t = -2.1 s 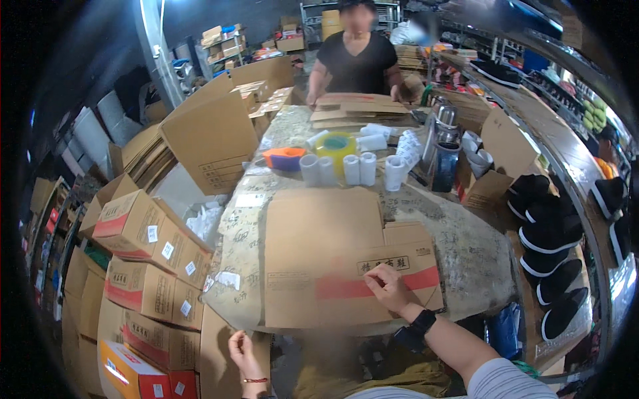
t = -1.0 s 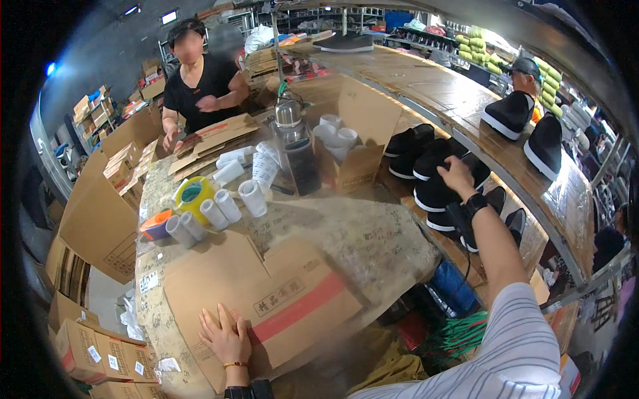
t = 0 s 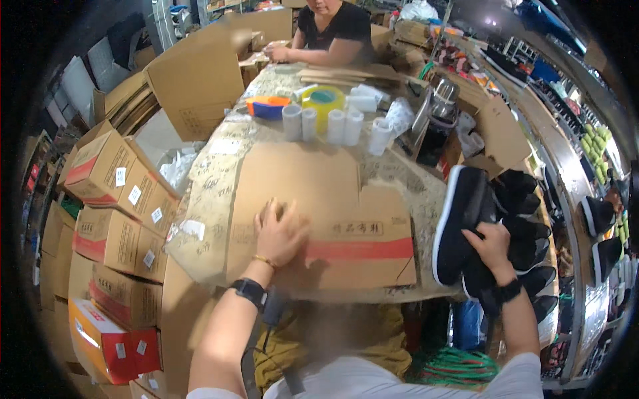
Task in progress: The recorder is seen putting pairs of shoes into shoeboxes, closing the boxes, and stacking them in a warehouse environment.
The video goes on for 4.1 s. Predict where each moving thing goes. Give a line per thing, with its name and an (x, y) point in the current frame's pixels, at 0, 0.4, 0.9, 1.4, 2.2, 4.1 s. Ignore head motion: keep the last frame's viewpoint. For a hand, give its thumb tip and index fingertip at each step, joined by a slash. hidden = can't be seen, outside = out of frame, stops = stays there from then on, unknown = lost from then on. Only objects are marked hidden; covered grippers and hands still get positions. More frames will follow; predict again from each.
brown shoebox with red stripe: (319, 224) (319, 224) (319, 224) (321, 216) (313, 214) (311, 211)
black slip-on shoe with white trim: (459, 221) (430, 221) (437, 219) stops
black slip-on shoe with white trim: (483, 254) (459, 224) (469, 237) stops
left hand: (298, 227)/(286, 203) (219, 249)/(210, 225) (227, 244)/(230, 222) (232, 249)/(228, 227) (217, 237)/(219, 227) unknown
right hand: (468, 231)/(481, 235) (427, 259)/(427, 255) (352, 354)/(353, 348) (391, 259)/(406, 236) (390, 222)/(402, 204) (357, 195)/(365, 177)

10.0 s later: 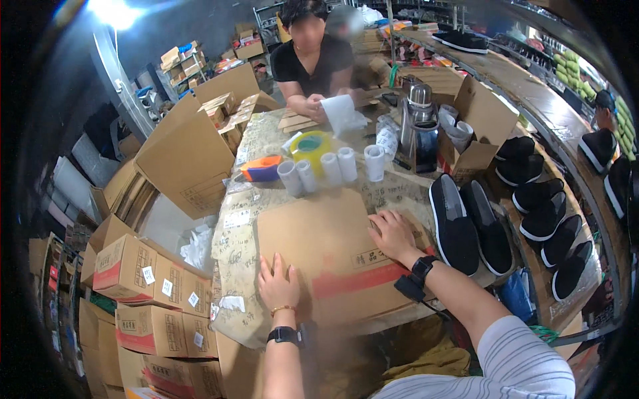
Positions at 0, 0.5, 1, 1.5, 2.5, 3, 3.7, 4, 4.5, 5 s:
brown shoebox with red stripe: (334, 259) (334, 259) (334, 259) (334, 272) (336, 248) (339, 255) (359, 269) (356, 269) (339, 252) (339, 252)
black slip-on shoe with white trim: (453, 223) (453, 223) (453, 223) (453, 223) (453, 223) (453, 223) (453, 223) (470, 229) (486, 236) (445, 229)
black slip-on shoe with white trim: (489, 227) (489, 227) (489, 227) (489, 227) (489, 227) (489, 227) (489, 227) (498, 226) (420, 235) (371, 258)
left hand: (292, 269)/(276, 254) (290, 269)/(274, 255) (276, 271)/(260, 259) (281, 323)/(254, 295) (262, 252)/(260, 236) (268, 266)/(243, 243) (328, 289)/(325, 260) (329, 280)/(328, 262) (408, 279)/(381, 247) (345, 290)/(351, 272)
right hand: (372, 229)/(373, 218) (372, 229)/(374, 219) (405, 236)/(407, 219) (416, 302)/(418, 258) (357, 247)/(353, 228) (379, 197)/(384, 164) (459, 230)/(465, 210) (481, 219)/(485, 224) (479, 259)/(464, 250) (439, 238)/(422, 224)

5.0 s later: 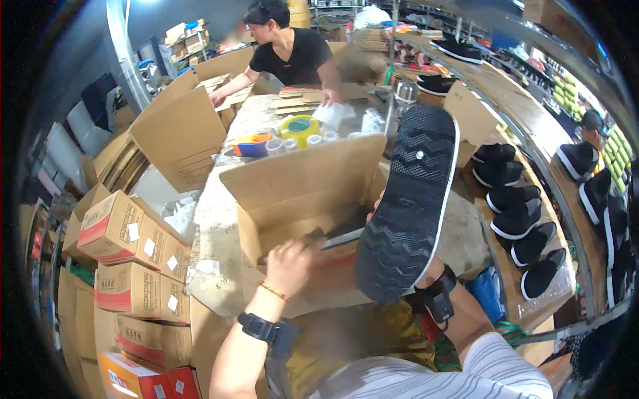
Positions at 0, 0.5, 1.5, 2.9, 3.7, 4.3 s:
brown shoebox with red stripe: (310, 219) (310, 219) (319, 231) hidden outside hidden
black slip-on shoe with white trim: (409, 204) (317, 214) hidden hidden hidden hidden
black slip-on shoe with white trim: (341, 229) (331, 240) hidden hidden hidden hidden
left hand: (315, 258)/(322, 241) (251, 229)/(227, 205) (306, 268)/(296, 221) unknown
right hand: (403, 209)/(388, 197) (386, 177)/(390, 175) (358, 236)/(348, 198) (264, 307)/(255, 307) (245, 352)/(246, 353) (320, 303)/(316, 290)

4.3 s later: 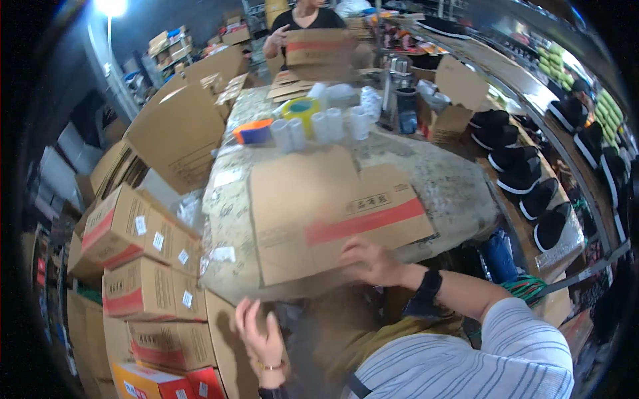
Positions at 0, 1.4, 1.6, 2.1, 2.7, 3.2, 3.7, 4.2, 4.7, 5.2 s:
brown shoebox with red stripe: (334, 214) (327, 177) (321, 181) (324, 191) (337, 194) (335, 196) (320, 195) (321, 186) (311, 184) (311, 184)
black slip-on shoe with white trim: (512, 158) (512, 158) (512, 158) (512, 158) (512, 158) (495, 149) (417, 187) (456, 183) (438, 192) (385, 114)
black slip-on shoe with white trim: (519, 176) (519, 176) (519, 176) (519, 176) (519, 176) (510, 177) (460, 182) (473, 186) (362, 167) (327, 204)
left hand: (269, 319)/(254, 306) (296, 189)/(251, 169) (296, 198)/(248, 174) (284, 203)/(260, 169) (307, 206)/(295, 180) (306, 208)/(296, 181) (304, 221)/(304, 218) (359, 217)/(357, 205) (320, 199)/(325, 184) (257, 210)/(248, 183)
right hand: (350, 274)/(345, 260) (348, 167)/(342, 156) (374, 140)/(371, 129) (368, 167)/(364, 132) (483, 143)/(489, 141) (513, 144)/(512, 155) (433, 186)/(436, 186) (472, 174)/(468, 177) (429, 207)/(413, 199) (386, 146)/(389, 140)

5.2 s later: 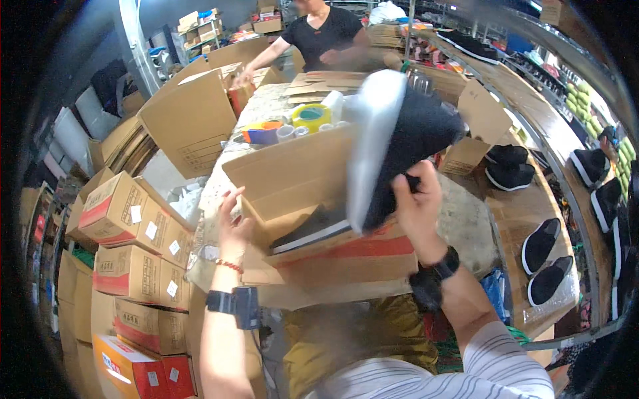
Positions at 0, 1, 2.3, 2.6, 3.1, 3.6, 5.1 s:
brown shoebox with red stripe: (305, 204) (324, 210) hidden outside outside outside hidden
left hand: (249, 219)/(243, 191) (298, 257)/(297, 199) unknown
right hand: (389, 181)/(394, 175) (372, 227)/(346, 185) (262, 235)/(253, 232) (264, 241)/(255, 239) (270, 236)/(262, 235) (278, 231)/(269, 232) unknown

